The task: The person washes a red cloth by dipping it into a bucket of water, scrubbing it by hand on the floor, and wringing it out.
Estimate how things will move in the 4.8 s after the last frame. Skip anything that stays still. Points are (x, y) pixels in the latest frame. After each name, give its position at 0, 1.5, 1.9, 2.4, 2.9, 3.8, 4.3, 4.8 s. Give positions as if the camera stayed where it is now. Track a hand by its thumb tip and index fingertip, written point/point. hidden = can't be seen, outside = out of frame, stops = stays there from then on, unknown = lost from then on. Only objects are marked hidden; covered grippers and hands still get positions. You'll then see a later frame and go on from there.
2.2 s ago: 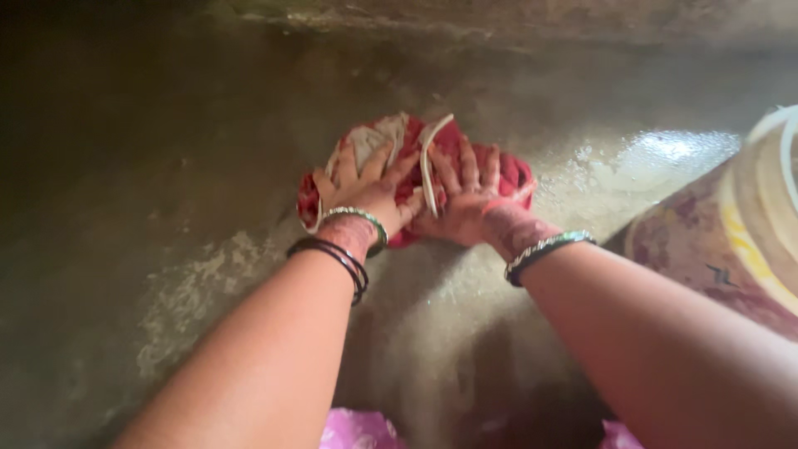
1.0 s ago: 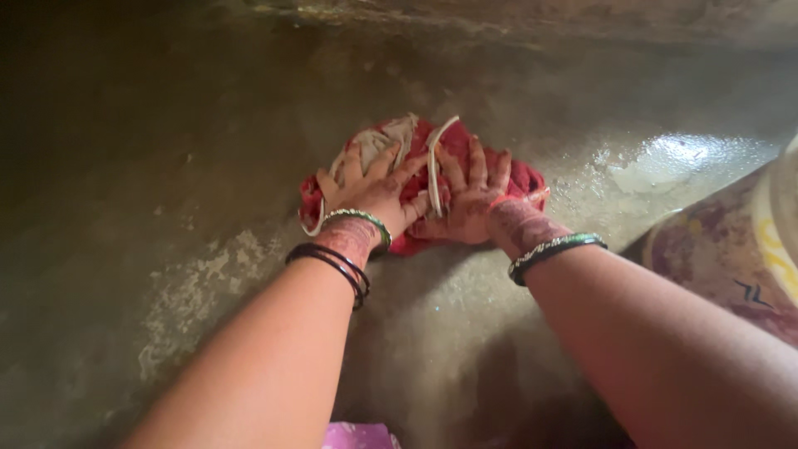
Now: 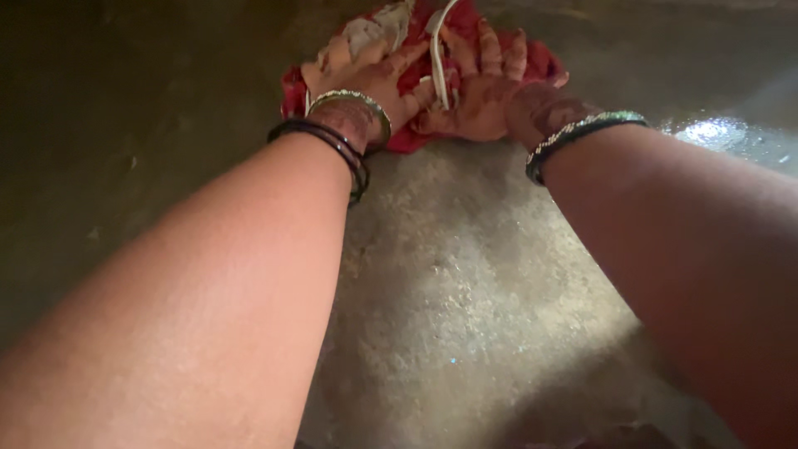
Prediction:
red and beige cloth: (420, 72) (436, 222) (429, 130) (430, 75) (431, 129) (446, 285) (429, 165) (421, 53)
left hand: (433, 98)/(419, 48) (455, 263)/(435, 198) (450, 155)/(431, 101) (444, 93)/(429, 50) (454, 159)/(432, 102) (475, 333)/(443, 242) (460, 197)/(431, 138) (441, 75)/(420, 25)
right hand: (420, 126)/(444, 36) (439, 292)/(438, 210) (427, 193)/(432, 113) (428, 124)/(452, 46) (432, 186)/(458, 100) (434, 369)/(462, 237) (430, 236)/(439, 148) (417, 116)/(430, 49)

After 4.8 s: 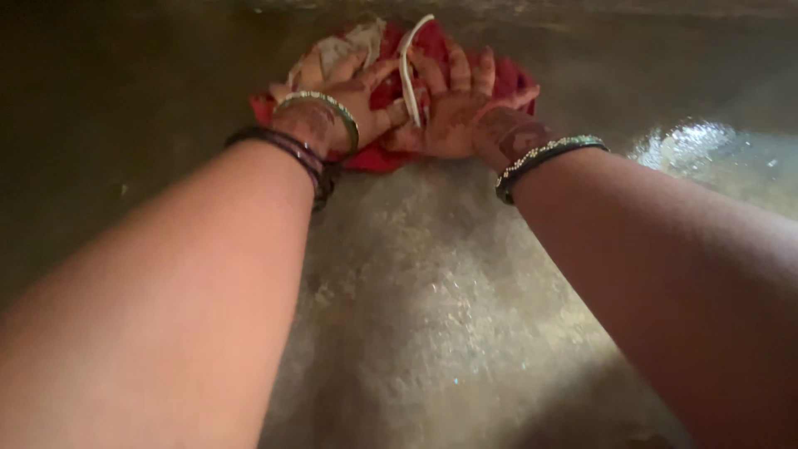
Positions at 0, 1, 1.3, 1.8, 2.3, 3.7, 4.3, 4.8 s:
red and beige cloth: (393, 91) (412, 266) (417, 320) (406, 225) (382, 133) (388, 274) (390, 279) (385, 162)
left hand: (412, 116)/(392, 62) (444, 327)/(411, 230) (450, 397)/(414, 279) (441, 277)/(406, 186) (416, 167)/(379, 102) (427, 329)/(389, 239) (419, 337)/(394, 236) (410, 200)/(386, 131)
right hand: (390, 154)/(403, 83) (419, 344)/(429, 227) (420, 422)/(433, 277) (409, 302)/(399, 204) (385, 204)/(405, 106) (402, 356)/(415, 233) (392, 370)/(408, 256) (385, 235)/(391, 158)

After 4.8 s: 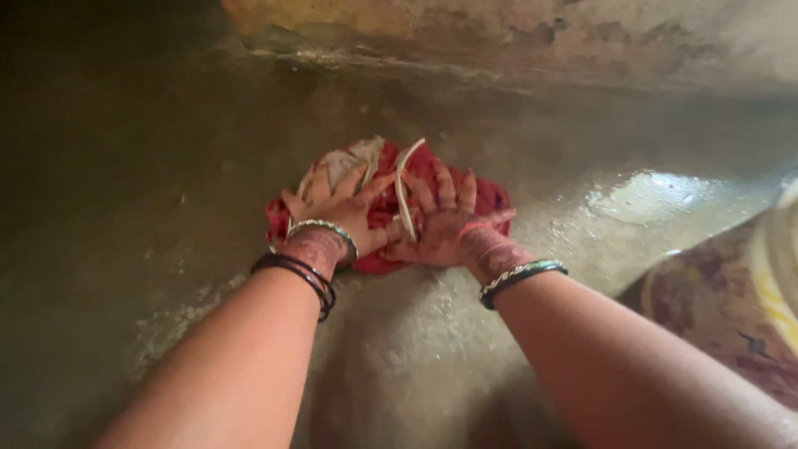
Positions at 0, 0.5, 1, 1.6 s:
red and beige cloth: (388, 203) (387, 127) (382, 152) (395, 307)
left hand: (407, 235)/(390, 179) (406, 151)/(388, 105) (405, 178)/(381, 132) (414, 351)/(388, 274)
right hand: (386, 261)/(392, 198) (386, 172)/(406, 106) (386, 201)/(404, 133) (390, 378)/(410, 274)

